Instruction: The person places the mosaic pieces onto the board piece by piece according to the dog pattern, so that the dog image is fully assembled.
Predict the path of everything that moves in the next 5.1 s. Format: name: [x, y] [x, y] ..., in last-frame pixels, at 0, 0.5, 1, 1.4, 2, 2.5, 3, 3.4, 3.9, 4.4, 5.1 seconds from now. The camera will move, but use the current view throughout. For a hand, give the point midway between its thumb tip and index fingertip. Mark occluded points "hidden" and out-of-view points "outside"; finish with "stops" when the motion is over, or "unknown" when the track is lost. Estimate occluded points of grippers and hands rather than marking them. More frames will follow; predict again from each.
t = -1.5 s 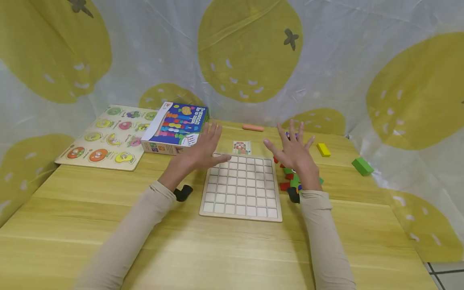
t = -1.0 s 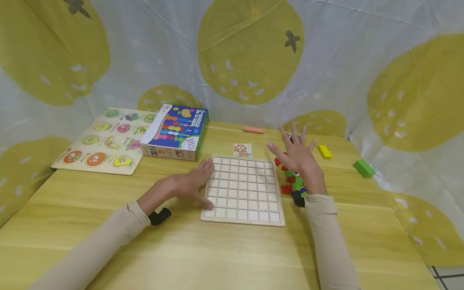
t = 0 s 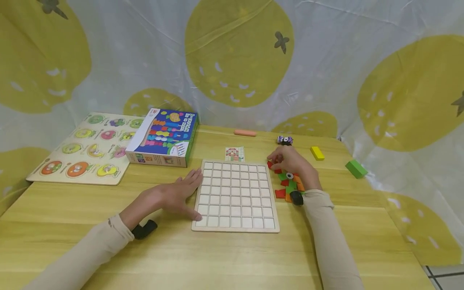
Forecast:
red quarter-circle tile: [270, 164] [270, 165] [271, 162] [241, 161] [218, 166] stops
right hand: [265, 164] [265, 167] [267, 158] [238, 158] [215, 162] [214, 164] [226, 146] [272, 154] [285, 168] stops

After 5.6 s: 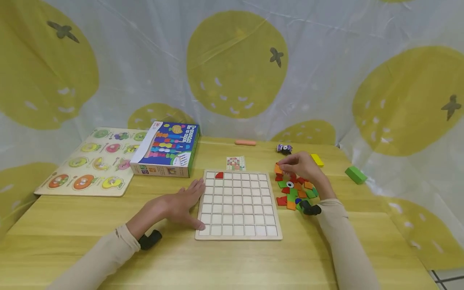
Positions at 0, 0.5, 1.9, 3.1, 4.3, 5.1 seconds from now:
orange square tile: [278, 168] [252, 168] [227, 174] stops
right hand: [275, 168] [249, 165] [226, 174] [269, 157] [275, 166] [271, 162]

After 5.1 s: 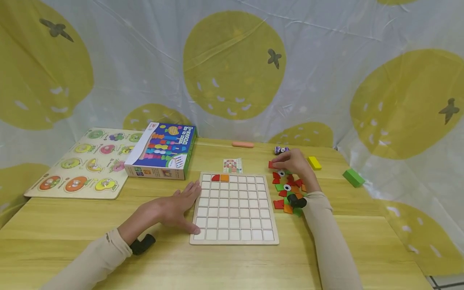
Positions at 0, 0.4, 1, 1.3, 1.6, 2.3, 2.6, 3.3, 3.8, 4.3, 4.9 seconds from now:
red quarter-circle tile: [271, 164] [252, 168] [235, 176] stops
right hand: [268, 164] [249, 167] [232, 175] [230, 176] [230, 176] [240, 169] [263, 170] [271, 173] [270, 176] [269, 171] [263, 172]

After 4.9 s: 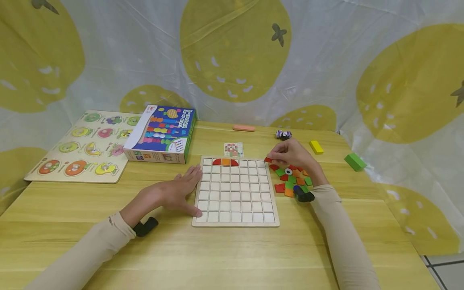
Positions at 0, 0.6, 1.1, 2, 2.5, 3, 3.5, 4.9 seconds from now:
red quarter-circle tile: [268, 160] [240, 163] [209, 166] [206, 170] stops
right hand: [265, 158] [235, 162] [206, 164] [203, 167] [215, 154] [269, 152] [276, 157] [274, 157]

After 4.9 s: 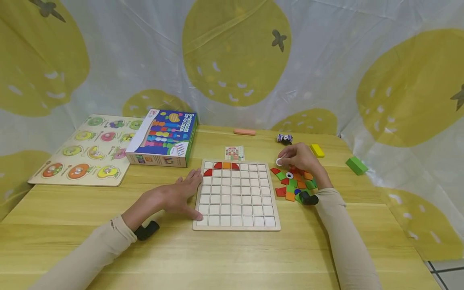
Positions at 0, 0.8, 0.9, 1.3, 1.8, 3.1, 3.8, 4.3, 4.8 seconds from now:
round white eye tile: [279, 162] [252, 165] [248, 165] [232, 166] [221, 171] [217, 174] stops
right hand: [274, 160] [248, 161] [244, 162] [228, 163] [216, 168] [228, 159] [273, 166] [285, 172] [287, 176]

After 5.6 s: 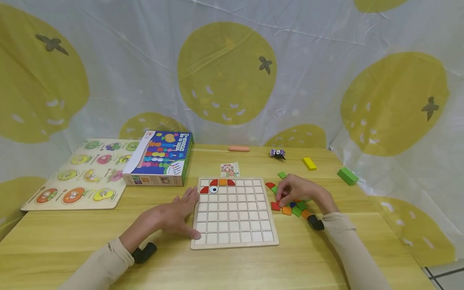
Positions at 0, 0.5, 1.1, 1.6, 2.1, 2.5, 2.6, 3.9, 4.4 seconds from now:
small red tile: [279, 198] [278, 200] [274, 197] [271, 194] [267, 186] [246, 186] [240, 185] [222, 186] [222, 186]
right hand: [275, 204] [273, 205] [270, 201] [266, 199] [263, 191] [241, 185] [236, 184] [217, 186] [217, 187]

